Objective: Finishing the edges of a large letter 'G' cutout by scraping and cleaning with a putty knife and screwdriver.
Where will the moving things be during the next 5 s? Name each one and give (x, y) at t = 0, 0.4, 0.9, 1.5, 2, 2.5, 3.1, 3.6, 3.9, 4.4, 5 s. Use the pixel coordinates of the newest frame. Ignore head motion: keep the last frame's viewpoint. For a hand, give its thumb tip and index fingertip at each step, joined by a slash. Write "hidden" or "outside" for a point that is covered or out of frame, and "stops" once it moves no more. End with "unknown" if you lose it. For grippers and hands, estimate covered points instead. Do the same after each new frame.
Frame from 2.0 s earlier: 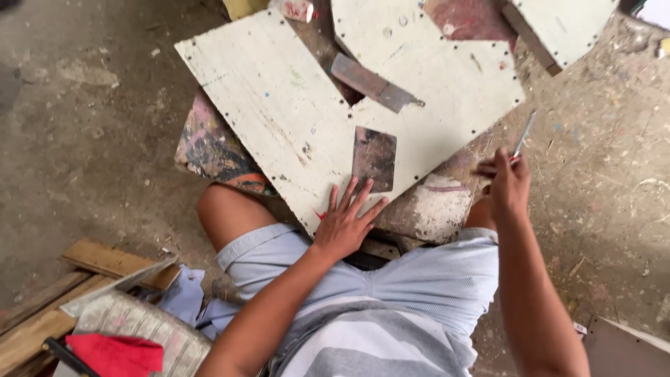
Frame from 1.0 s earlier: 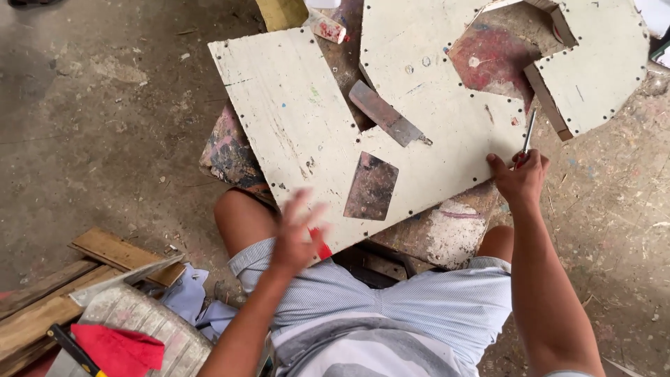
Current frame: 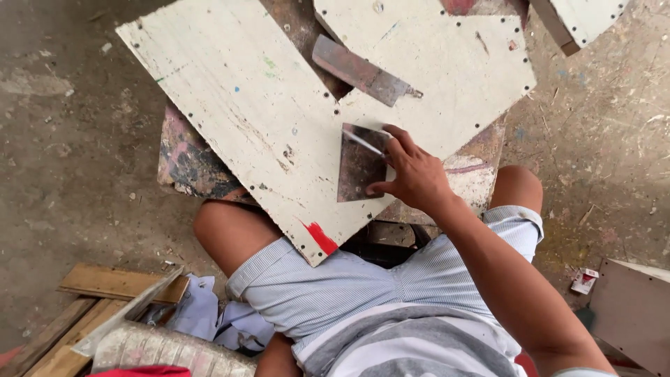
red-handled screwdriver: (375, 150) (389, 140) (419, 208) (413, 219) (389, 219) (391, 213) (378, 221) hidden hidden hidden hidden
rectangular metal scraper blade: (362, 163) (359, 136) stops
left hand: (234, 260)/(235, 260) (235, 259)/(233, 258) (241, 280)/(235, 277) (321, 227)/(328, 216) (366, 227)/(371, 216) (366, 225)/(370, 217) (377, 224)/(376, 216) (379, 223)/(373, 219) (378, 222)/(366, 226) (377, 219)/(368, 225) (372, 221)/(366, 214)
right hand: (366, 193)/(389, 155) (383, 161)/(401, 153) (424, 221)/(419, 203) (412, 216)/(416, 213) (387, 223)/(393, 202) (389, 210)/(399, 197) (370, 222)/(363, 214) (366, 225)/(401, 235) (384, 216)/(390, 245) (384, 212)/(384, 237) (365, 219)/(381, 243)

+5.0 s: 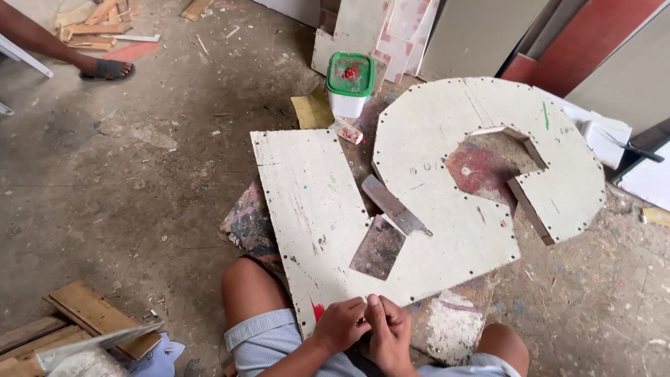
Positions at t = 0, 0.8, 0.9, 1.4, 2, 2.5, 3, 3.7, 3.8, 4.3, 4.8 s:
right hand: (371, 296)/(377, 324) (370, 276)/(378, 295) (377, 276)/(373, 295) (376, 281)/(372, 299) (371, 290)/(371, 308) (378, 285)/(378, 308) (376, 286)/(374, 303) (355, 308)/(350, 334) (363, 298)/(369, 320) (350, 284)/(370, 306) (367, 266)/(376, 287)

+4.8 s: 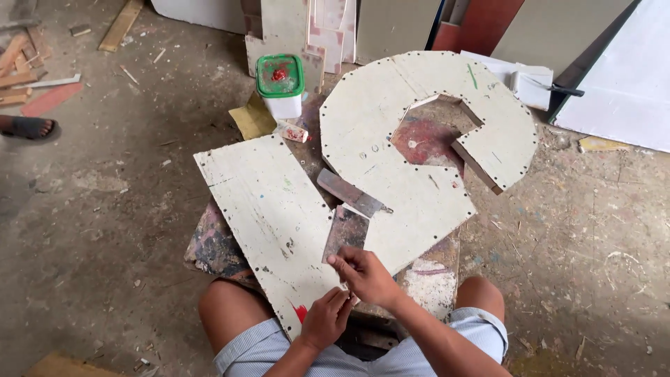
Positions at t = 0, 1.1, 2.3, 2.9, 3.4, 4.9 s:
right hand: (329, 260)/(343, 277) (343, 279)/(354, 301) (342, 304)/(359, 294) (348, 304)/(364, 303) (354, 308)/(347, 305) (362, 302)/(359, 303)

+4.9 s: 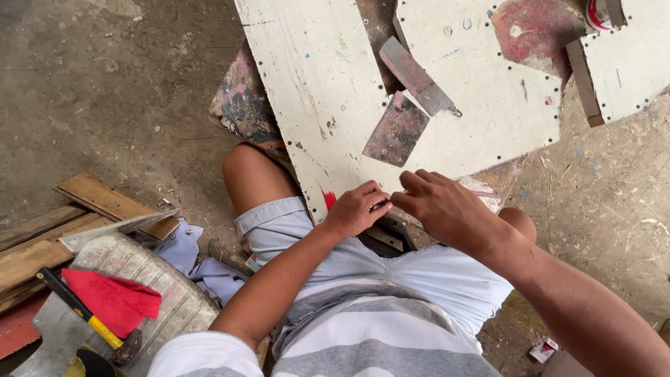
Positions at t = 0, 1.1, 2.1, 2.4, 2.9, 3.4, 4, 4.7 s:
red-handled screwdriver: (385, 202) (385, 202) (396, 195) (403, 191) (400, 197) (398, 190) (405, 192) (399, 191)
right hand: (410, 206)/(405, 206) (402, 202)/(414, 191) (396, 192)/(391, 175) (391, 192)/(405, 172) (395, 194)/(404, 183) (402, 190)/(403, 170) (399, 190)/(415, 170) (396, 192)/(411, 165)

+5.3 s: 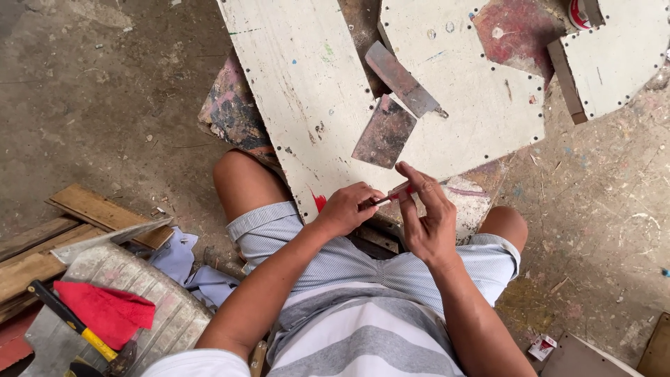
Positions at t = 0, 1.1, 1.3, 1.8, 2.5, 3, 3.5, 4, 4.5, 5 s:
red-handled screwdriver: (393, 195) (397, 193) (403, 194) (479, 133) (459, 111) stops
rectangular metal scraper blade: (384, 132) (384, 132) (384, 132) (384, 132) (384, 132) (383, 135) (390, 135) (412, 196) (392, 200) (387, 195)
left hand: (377, 208)/(381, 198) (374, 210)/(373, 205) (372, 210)/(371, 207) (378, 202)/(371, 205) (343, 121)/(349, 108) (351, 150)/(355, 138) (359, 198)/(361, 196) (352, 184)/(356, 162) stops
right hand: (403, 191)/(402, 163) (410, 193)/(401, 166) (403, 190)/(402, 167) (506, 142)/(504, 160) (452, 142)/(459, 132) (378, 150)/(409, 118) (413, 129)/(425, 115) (394, 179)/(401, 155) (380, 204)/(386, 187) (379, 202)/(377, 184)

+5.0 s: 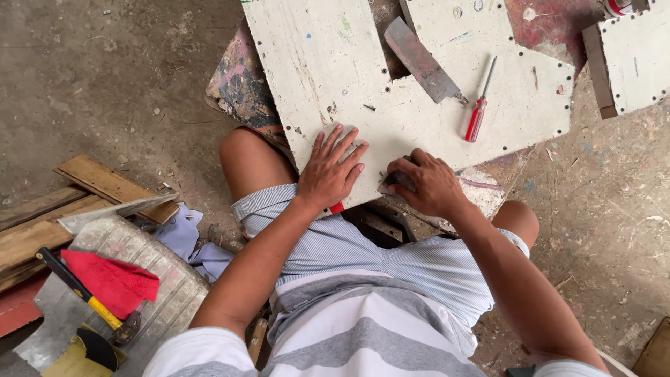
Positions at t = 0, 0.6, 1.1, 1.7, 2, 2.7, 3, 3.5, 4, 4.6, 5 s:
rectangular metal scraper blade: (400, 182) (398, 188) (420, 188) (419, 194) (414, 181) (425, 183) (427, 186) (421, 175) (403, 156) (403, 154) (370, 167)
left hand: (363, 164)/(367, 144) (362, 165)/(367, 144) (378, 205)/(388, 195) (366, 176)/(370, 168) (395, 180)/(395, 175) (406, 180)/(416, 167) (409, 181)/(420, 170) (405, 177)/(411, 168) (387, 170)/(386, 160) (298, 92)/(284, 72) (295, 90)/(284, 77)
right hand: (390, 189)/(389, 170) (389, 196)/(384, 178) (404, 188)/(410, 165) (409, 184)/(411, 166) (407, 172)/(426, 126) (403, 196)/(394, 213) (403, 198)/(392, 209) (401, 193)/(391, 206) (393, 180)/(397, 202) (395, 181)/(400, 196) (384, 178)/(389, 180)

